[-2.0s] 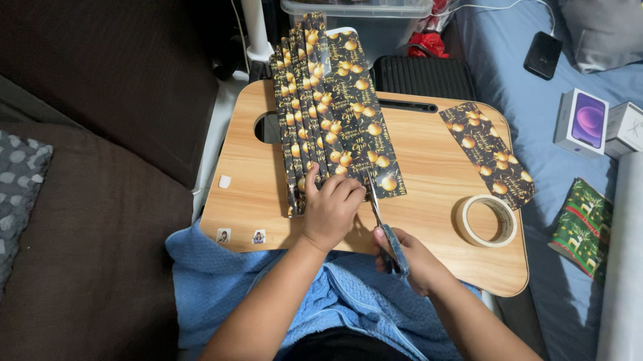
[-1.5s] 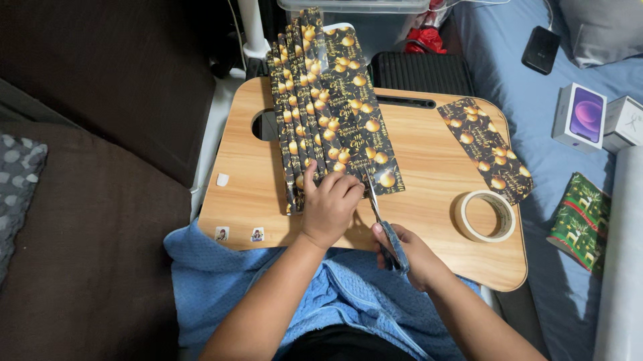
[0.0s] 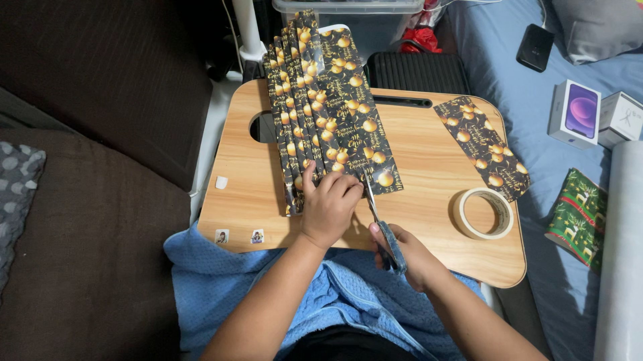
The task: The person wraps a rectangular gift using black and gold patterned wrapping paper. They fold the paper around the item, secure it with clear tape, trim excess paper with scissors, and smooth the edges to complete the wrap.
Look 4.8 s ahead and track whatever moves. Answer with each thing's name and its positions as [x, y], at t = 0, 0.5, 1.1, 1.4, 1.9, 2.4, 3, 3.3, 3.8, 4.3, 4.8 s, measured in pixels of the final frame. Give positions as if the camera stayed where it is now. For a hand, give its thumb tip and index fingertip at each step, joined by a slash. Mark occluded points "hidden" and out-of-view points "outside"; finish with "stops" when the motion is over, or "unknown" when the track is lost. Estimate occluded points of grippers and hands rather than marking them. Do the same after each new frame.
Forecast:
blue-handled scissors: [380, 225] [380, 223] [375, 205] [374, 202] [380, 222] stops
left hand: [355, 191]/[360, 189] [355, 192]/[359, 189] [355, 192]/[359, 190] [352, 192]/[353, 188] [354, 194]/[355, 190] [347, 195]/[324, 172] [349, 205]/[338, 188] [340, 206]/[339, 186] [361, 200]/[359, 181] [358, 202]/[352, 178] [355, 192]/[359, 187]
right hand: [373, 226]/[373, 242] [371, 226]/[377, 244] [369, 206]/[368, 225] [369, 204]/[364, 221] [379, 225]/[371, 242] [377, 223]/[370, 241] [379, 224]/[369, 241] [377, 227]/[368, 242] [378, 226]/[368, 241] [379, 225]/[371, 242] [377, 223]/[374, 240]

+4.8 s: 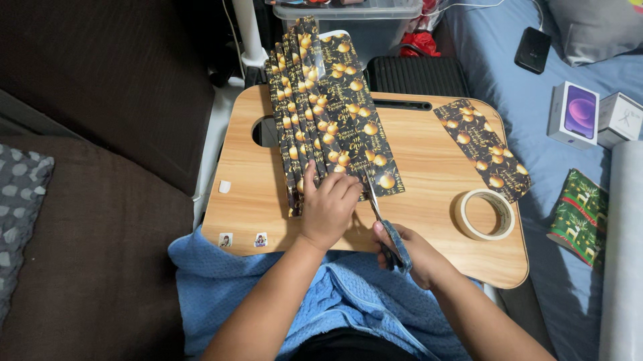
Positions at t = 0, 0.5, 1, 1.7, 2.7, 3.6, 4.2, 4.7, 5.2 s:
blue-handled scissors: [382, 223] [380, 222] [376, 215] [374, 201] [373, 200] [365, 181] [365, 171] [360, 162] [360, 163]
left hand: [355, 193]/[359, 188] [354, 192]/[357, 190] [356, 195]/[358, 191] [328, 186]/[322, 165] [331, 155]/[323, 129] stops
right hand: [377, 224]/[374, 241] [374, 225]/[373, 244] [371, 219]/[370, 239] [366, 202]/[365, 222] [364, 205]/[372, 226] [358, 181]/[363, 205] [359, 168]/[356, 191] [350, 160]/[352, 184] [356, 162]/[352, 185]

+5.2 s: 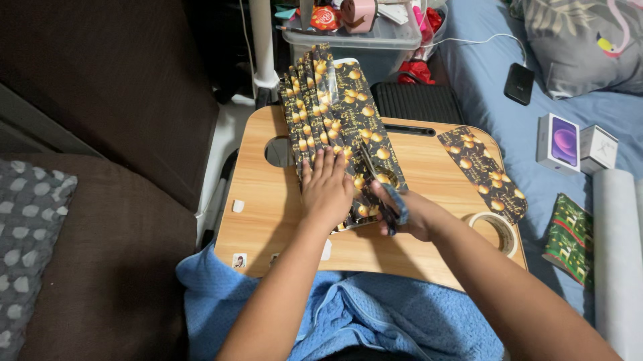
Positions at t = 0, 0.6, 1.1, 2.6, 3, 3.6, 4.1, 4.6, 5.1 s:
blue-handled scissors: [379, 183] [377, 182] [380, 184] [367, 153] [368, 153] [364, 145] [365, 142] [361, 139] [357, 135]
left hand: [347, 175]/[339, 152] [346, 175]/[338, 152] [348, 175]/[340, 152] [348, 176]/[339, 153] [348, 175]/[339, 151] [345, 176]/[338, 152] [334, 151]/[329, 126] stops
right hand: [376, 182]/[369, 204] [371, 182]/[365, 202] [367, 187]/[366, 206] [361, 157]/[355, 174] [359, 159]/[357, 175] [353, 148]/[360, 170] [353, 144]/[352, 164] [349, 142]/[358, 166] [343, 137]/[354, 159]

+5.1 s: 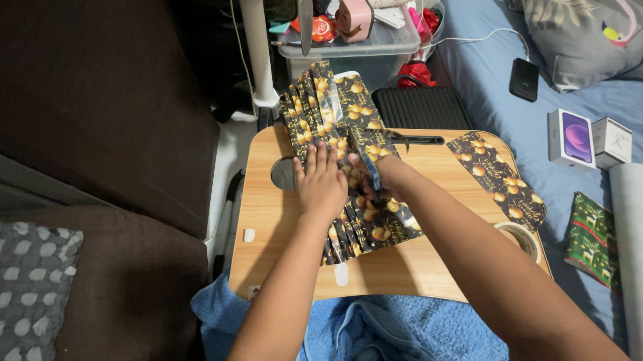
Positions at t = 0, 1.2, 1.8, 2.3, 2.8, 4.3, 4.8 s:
pleated black and gold wrapping paper: [345, 162] [353, 161] [358, 161] [353, 170] [350, 184] [369, 213] [374, 212]
blue-handled scissors: [364, 158] [430, 178] [432, 181] [429, 148] stops
left hand: [338, 171]/[331, 146] [392, 212]/[378, 175] [401, 250]/[389, 213] [311, 183]/[304, 176] [317, 180]/[307, 175] [437, 278]/[435, 280] [314, 217]/[308, 194]
right hand: [348, 156]/[360, 177] [422, 188]/[435, 194] [430, 186]/[443, 185] [400, 200]/[406, 191] [380, 236]/[397, 223] [415, 178]/[401, 170] [421, 200]/[415, 194]

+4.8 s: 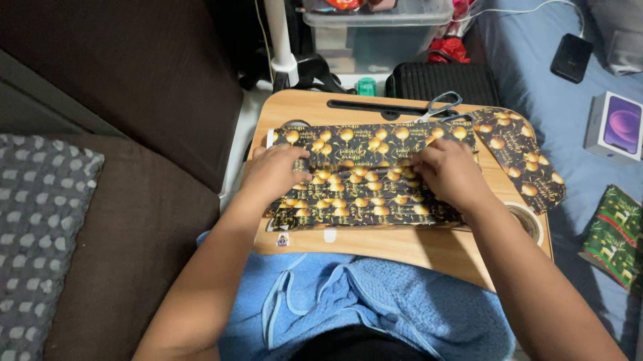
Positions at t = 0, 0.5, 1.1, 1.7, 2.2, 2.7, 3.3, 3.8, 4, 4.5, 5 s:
left hand: [308, 178]/[305, 155] [279, 183]/[276, 179] [249, 162]/[247, 154] [324, 208]/[320, 179] [306, 177]/[296, 148] [320, 189]/[319, 163] [317, 186]/[312, 159] [338, 187]/[334, 162] [326, 186]/[322, 170] [295, 198]/[302, 193] [276, 200]/[280, 194]
right hand: [418, 169]/[412, 163] [432, 169]/[431, 170] [439, 164]/[435, 144] [413, 200]/[418, 167] [450, 172]/[465, 144] [420, 178]/[434, 147] [431, 176]/[451, 146] [392, 177]/[389, 157] [400, 171]/[399, 165] [419, 204]/[414, 198] [436, 207]/[426, 200]

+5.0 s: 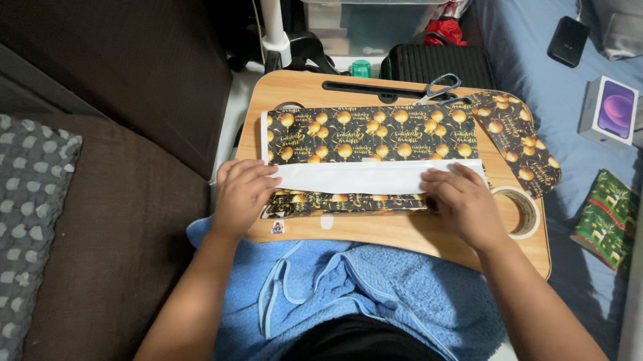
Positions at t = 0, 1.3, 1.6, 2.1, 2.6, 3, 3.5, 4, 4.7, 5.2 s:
left hand: [272, 187]/[277, 181] [352, 202]/[349, 184] [343, 180]/[339, 183] [344, 174]/[338, 178] [343, 170]/[330, 171] [344, 171]/[331, 170] [346, 167]/[331, 166] stops
right hand: [434, 195]/[425, 188] [473, 175]/[471, 174] [467, 173]/[469, 172] [383, 194]/[368, 169] [380, 167]/[389, 165] [381, 163]/[390, 161] [384, 161]/[393, 161] [383, 162]/[391, 160] [378, 191]/[372, 165] [378, 199]/[374, 164]

